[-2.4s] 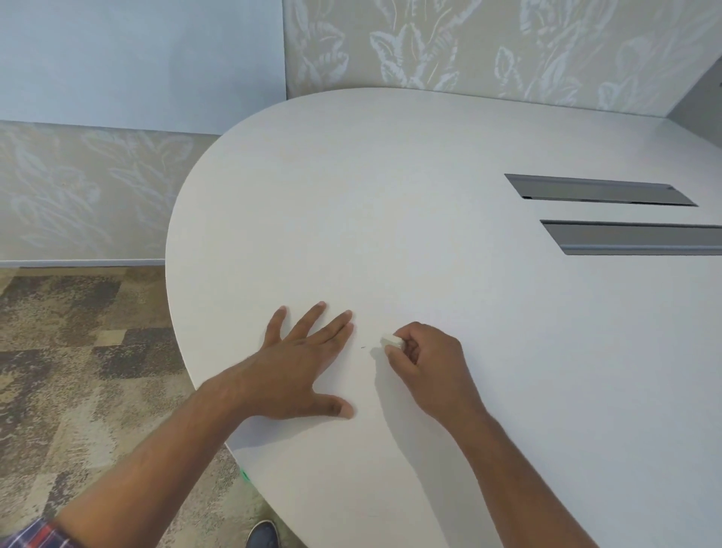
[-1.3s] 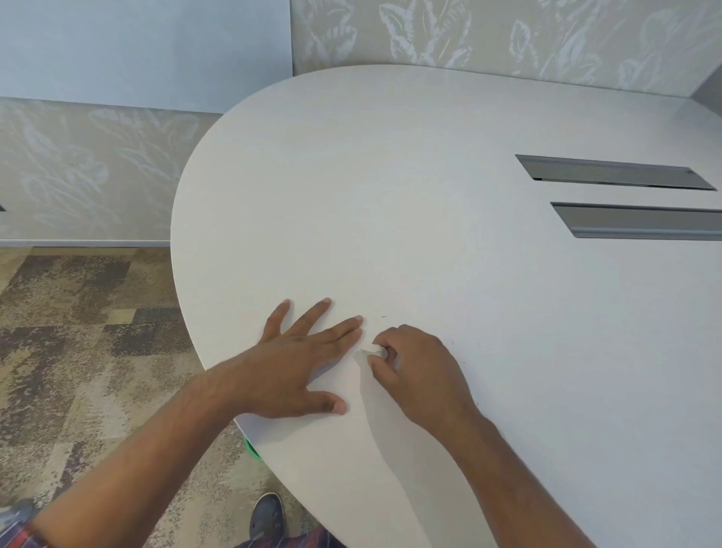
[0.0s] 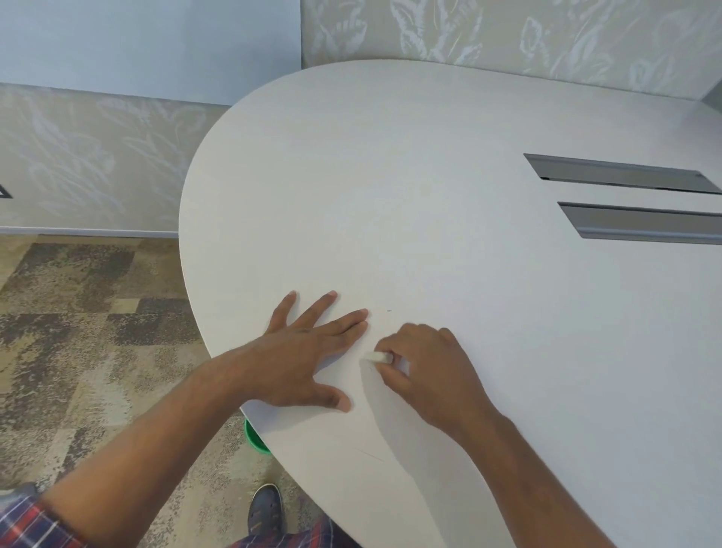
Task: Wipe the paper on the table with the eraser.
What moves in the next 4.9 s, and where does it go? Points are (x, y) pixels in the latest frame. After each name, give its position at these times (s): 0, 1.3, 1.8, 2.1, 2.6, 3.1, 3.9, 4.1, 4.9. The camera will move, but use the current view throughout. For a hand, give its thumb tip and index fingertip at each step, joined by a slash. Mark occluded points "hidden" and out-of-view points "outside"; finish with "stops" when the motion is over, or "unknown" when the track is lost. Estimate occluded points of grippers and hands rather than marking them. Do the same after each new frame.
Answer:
small white eraser: (381, 357) (381, 363) (384, 378) (398, 398) (400, 400) (396, 389) (401, 404) (399, 413) (407, 387)
right hand: (380, 357)/(377, 355) (376, 364)/(379, 364) (383, 379)/(380, 377) (401, 398)/(394, 393) (405, 401)/(396, 394) (399, 388)/(392, 386) (406, 404)/(396, 399) (404, 414)/(397, 409) (405, 390)/(403, 388)

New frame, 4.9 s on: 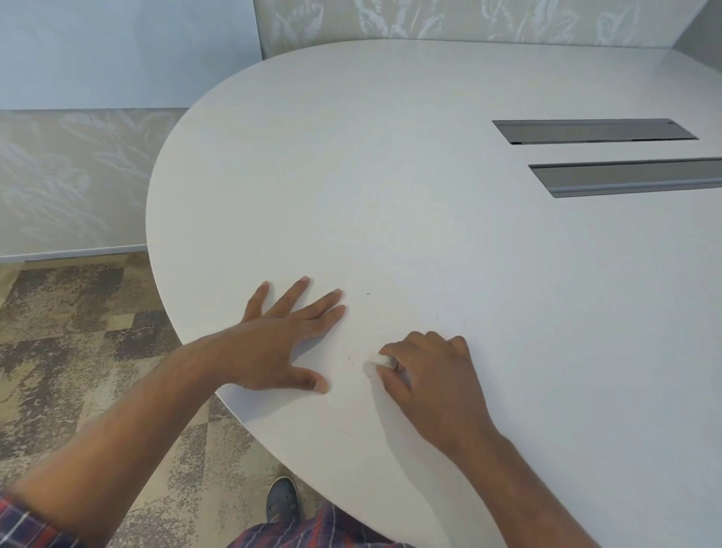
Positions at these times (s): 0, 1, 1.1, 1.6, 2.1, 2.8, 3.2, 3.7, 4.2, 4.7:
small white eraser: (384, 360) (472, 324) (470, 328) (438, 351) (452, 331) (449, 328) (451, 313) (446, 318) (446, 322) (443, 298)
left hand: (329, 385)/(341, 302) (289, 316)/(321, 264) (324, 308)/(336, 271) (379, 429)/(380, 400) (380, 430)/(382, 403) stops
right hand: (381, 363)/(381, 362) (471, 334)/(469, 332) (468, 336)/(468, 335) (436, 355)/(444, 365) (447, 337)/(457, 345) (446, 334)/(453, 336) (448, 323)/(453, 323) (445, 326)/(449, 326) (446, 332)/(448, 330) (439, 306)/(444, 307)

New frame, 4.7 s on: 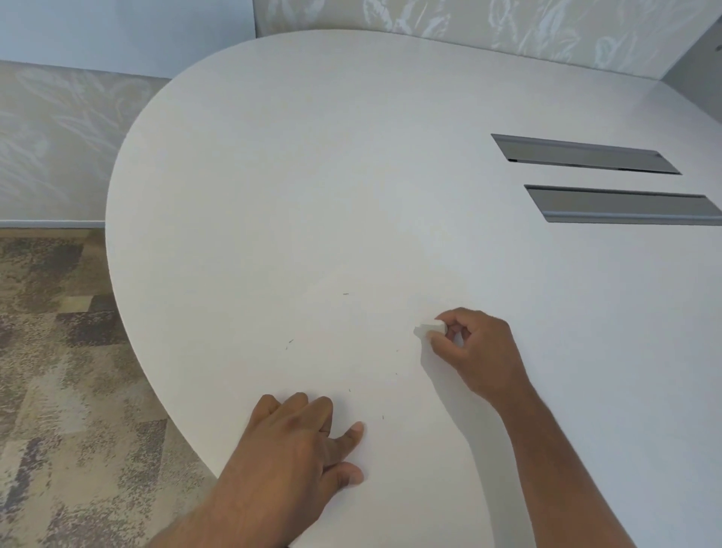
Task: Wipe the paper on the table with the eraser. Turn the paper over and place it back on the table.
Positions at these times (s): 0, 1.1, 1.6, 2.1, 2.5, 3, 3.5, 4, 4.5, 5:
small white eraser: (434, 327) (441, 305) (438, 308) (445, 307) (444, 344) (501, 331) (534, 358) stops
white sheet of paper: (347, 362) (347, 362) (347, 362) (347, 362) (347, 362) (347, 362) (347, 362) (347, 362) (367, 358) (387, 393)
left hand: (360, 475)/(363, 443) (362, 480)/(365, 445) (363, 480)/(366, 446) (362, 479)/(365, 444) (362, 477)/(363, 447) (361, 478)/(364, 446) (345, 447)/(351, 425) (274, 432)/(262, 355) (281, 430)/(264, 358) (310, 445)/(287, 373)
right hand: (430, 335)/(434, 335) (438, 310)/(444, 315) (434, 313)/(439, 316) (442, 315)/(447, 321) (436, 350)/(448, 358) (497, 336)/(503, 338) (524, 355)/(538, 354) (439, 344)/(453, 332) (442, 343)/(478, 309) (461, 373)/(459, 364)

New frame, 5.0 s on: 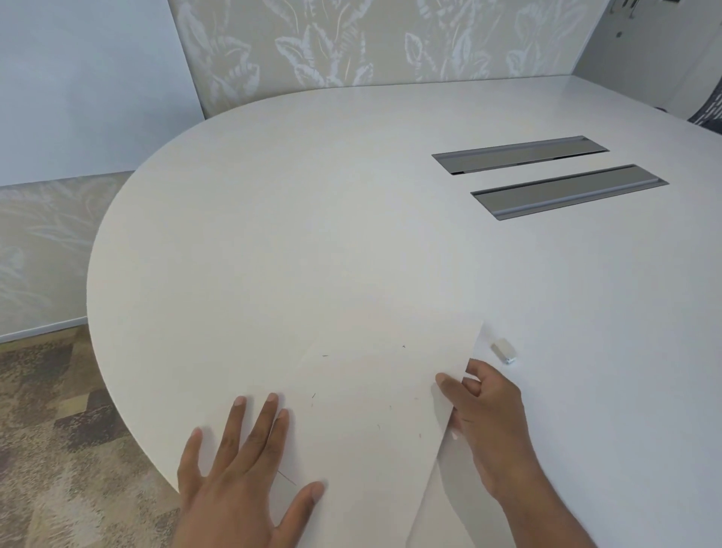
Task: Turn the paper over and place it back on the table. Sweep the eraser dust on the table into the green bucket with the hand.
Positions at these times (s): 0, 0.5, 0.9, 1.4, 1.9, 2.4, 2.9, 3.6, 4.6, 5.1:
white sheet of paper: (372, 412) (401, 385) (395, 354) (400, 279) (393, 269) (389, 265) (401, 278) (404, 251) (414, 269) (415, 278)
left hand: (317, 484)/(284, 419) (297, 388)/(288, 358) (310, 349)/(343, 336) (305, 332)/(313, 328) (298, 343)/(300, 336) (298, 340)/(302, 333) (312, 297)/(319, 289) (347, 277)/(341, 264) (360, 296)/(358, 293) (328, 310)/(333, 292)
right hand: (443, 378)/(438, 369) (455, 384)/(440, 367) (452, 341)/(438, 332) (459, 293)/(446, 303) (449, 311)/(432, 306) (448, 305)/(431, 304) (468, 270)/(474, 253) (472, 292)/(478, 264) (379, 384)/(382, 340) (418, 413)/(421, 353)

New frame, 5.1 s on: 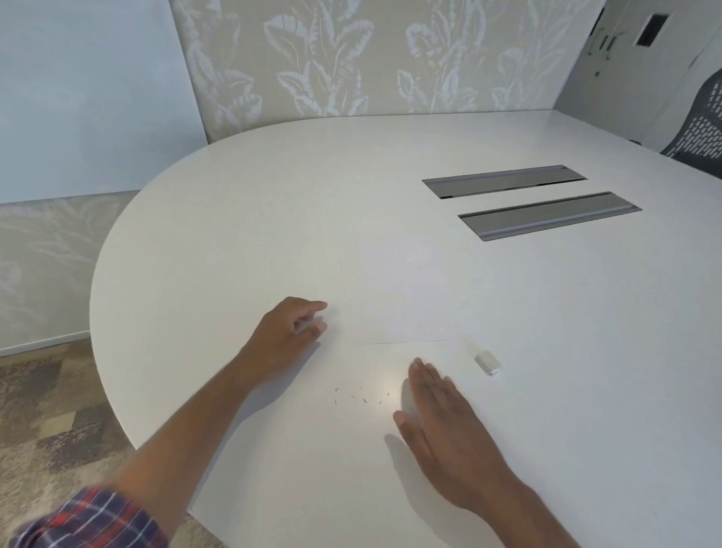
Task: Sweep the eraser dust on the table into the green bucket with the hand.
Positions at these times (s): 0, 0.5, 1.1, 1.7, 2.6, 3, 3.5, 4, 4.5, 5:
eraser dust crumbs: (362, 398) (362, 398) (362, 398) (362, 398) (362, 398) (280, 479) (274, 476) (270, 474) stops
left hand: (321, 324)/(326, 307) (245, 399)/(253, 372) (244, 406)/(252, 376) (243, 403)/(250, 372) (236, 401)/(244, 379) stops
right hand: (404, 419)/(408, 363) (328, 434)/(332, 372) (329, 465)/(321, 401) (307, 496)/(297, 416) (341, 438)/(332, 379) (323, 496)/(304, 419) outside/(253, 460) (270, 519)/(272, 439) (296, 534)/(314, 439) (290, 494)/(304, 421)

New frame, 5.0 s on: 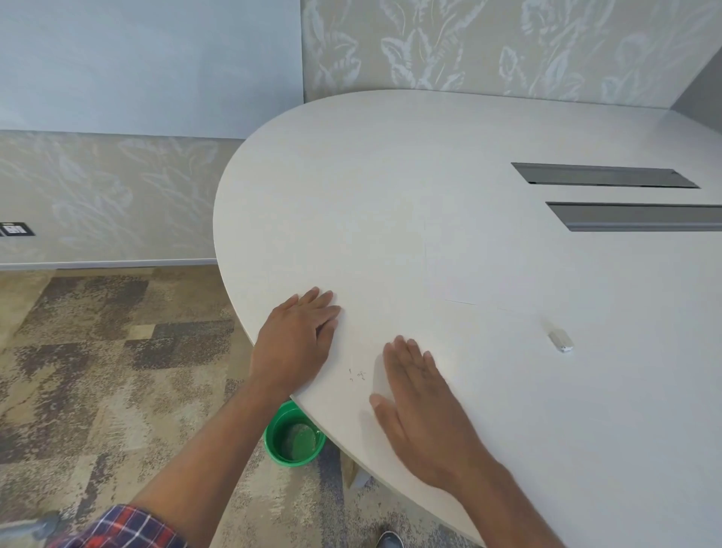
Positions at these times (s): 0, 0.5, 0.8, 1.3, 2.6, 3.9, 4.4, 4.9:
green plastic bucket: (294, 435) (294, 435) (294, 435) (294, 435) (291, 434) (108, 416) (175, 448) (274, 476)
left hand: (328, 317)/(337, 304) (328, 316)/(338, 304) (327, 315)/(339, 304) (242, 303)/(253, 283) (264, 458)/(257, 451) (82, 470)/(92, 466) (138, 498)/(153, 505) (242, 523)/(248, 532)
right hand: (378, 393)/(389, 344) (404, 404)/(413, 352) (344, 426)/(358, 362) (243, 371)/(263, 322) (312, 446)/(318, 442) (149, 406)/(175, 352) (204, 380)/(209, 312) (361, 410)/(373, 354)

